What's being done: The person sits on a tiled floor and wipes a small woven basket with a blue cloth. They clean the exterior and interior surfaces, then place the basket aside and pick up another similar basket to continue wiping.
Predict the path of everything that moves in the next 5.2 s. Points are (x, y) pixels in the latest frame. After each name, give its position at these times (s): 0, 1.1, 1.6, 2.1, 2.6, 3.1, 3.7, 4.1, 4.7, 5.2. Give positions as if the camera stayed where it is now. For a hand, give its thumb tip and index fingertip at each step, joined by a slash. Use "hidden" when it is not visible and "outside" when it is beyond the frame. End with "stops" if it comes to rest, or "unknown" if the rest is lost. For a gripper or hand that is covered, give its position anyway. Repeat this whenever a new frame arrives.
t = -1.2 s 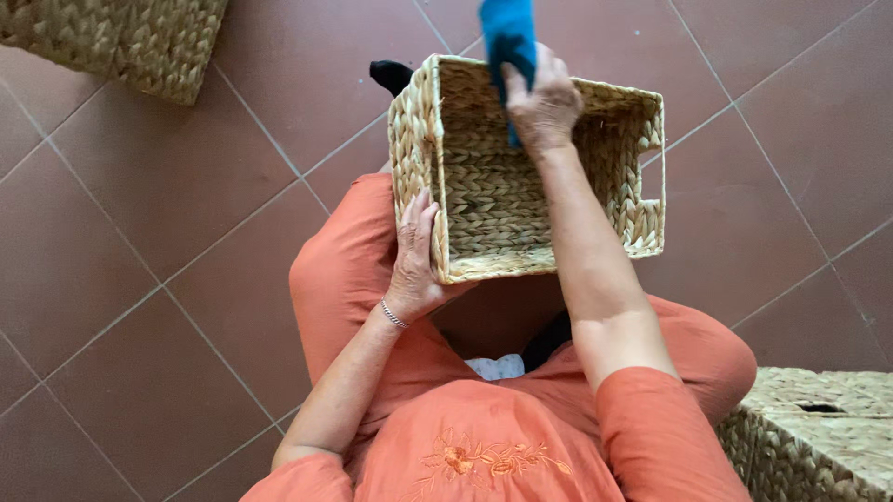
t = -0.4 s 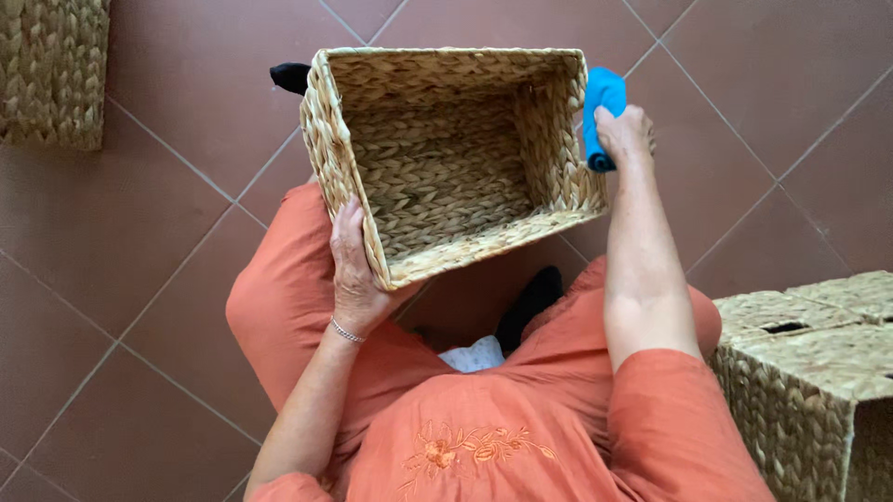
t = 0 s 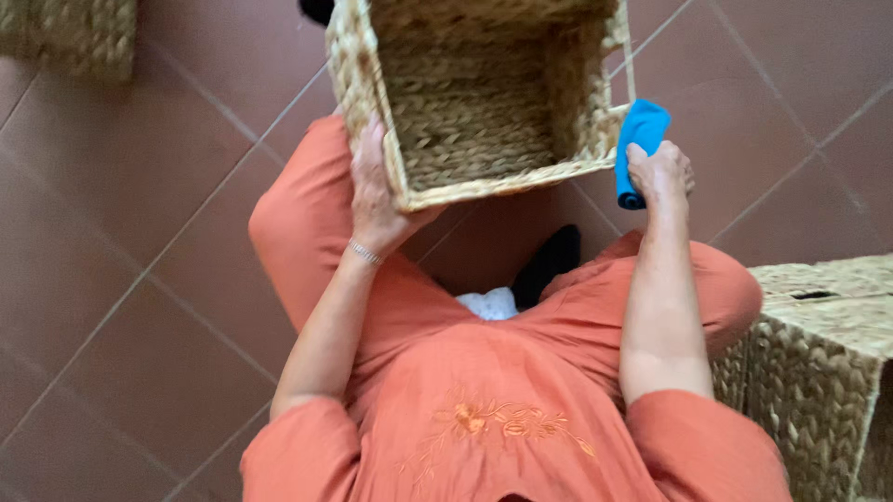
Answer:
small woven basket: (481, 86) (483, 94) (485, 105) (486, 112) (485, 114) (483, 115) (475, 101) (476, 94) (478, 83) (508, 93)
blue cloth: (639, 148) (562, 159) (544, 166) (549, 168) (549, 167) (548, 168) (502, 176) (563, 160) (500, 166) (666, 153)
left hand: (447, 199)/(377, 127) (450, 200)/(379, 117) (419, 208)/(424, 198) (398, 218)/(406, 200) (410, 206)/(405, 201) (406, 206)/(403, 197) (404, 209)/(391, 200) (430, 216)/(417, 196) (439, 204)/(408, 202) (511, 120)/(459, 132)
right hand: (629, 148)/(653, 154) (556, 173)/(573, 164) (537, 177)/(552, 165) (540, 177)/(559, 166) (541, 176)/(560, 165) (540, 176)/(559, 166) (495, 199)/(517, 177) (559, 179)/(578, 168) (504, 198)/(521, 174) (677, 145)/(669, 143)

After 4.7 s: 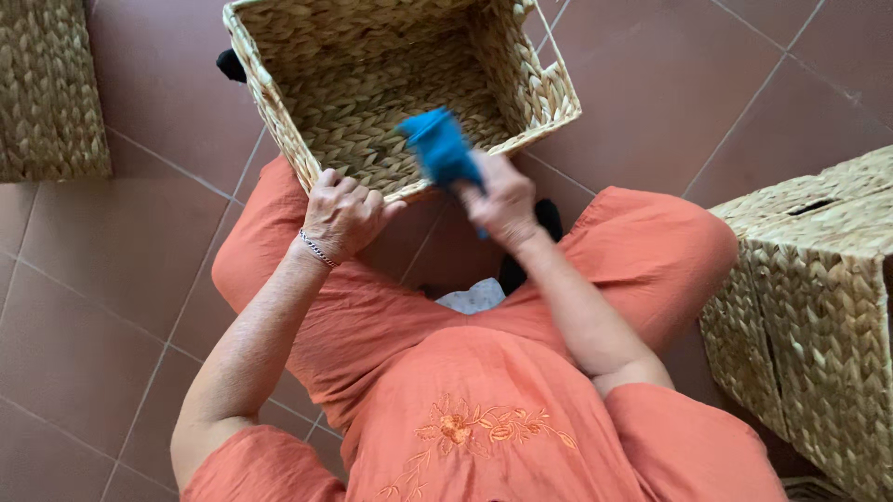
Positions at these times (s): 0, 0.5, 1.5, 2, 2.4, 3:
small woven basket: (399, 81) (420, 81) (456, 126) (448, 116) (455, 117) (455, 122)
blue cloth: (444, 153) (615, 94) (466, 53) outside (363, 210) (465, 39)
left hand: (398, 206)/(367, 213) (431, 106)/(387, 132) (339, 178)/(344, 207) (332, 170)/(337, 200) (328, 174)/(336, 202) (328, 175)/(332, 208)
right hand: (457, 183)/(466, 155) (622, 83)/(617, 83) (483, 97)/(486, 90) (517, 17)/outside (411, 224)/(406, 216) (479, 86)/(483, 70)

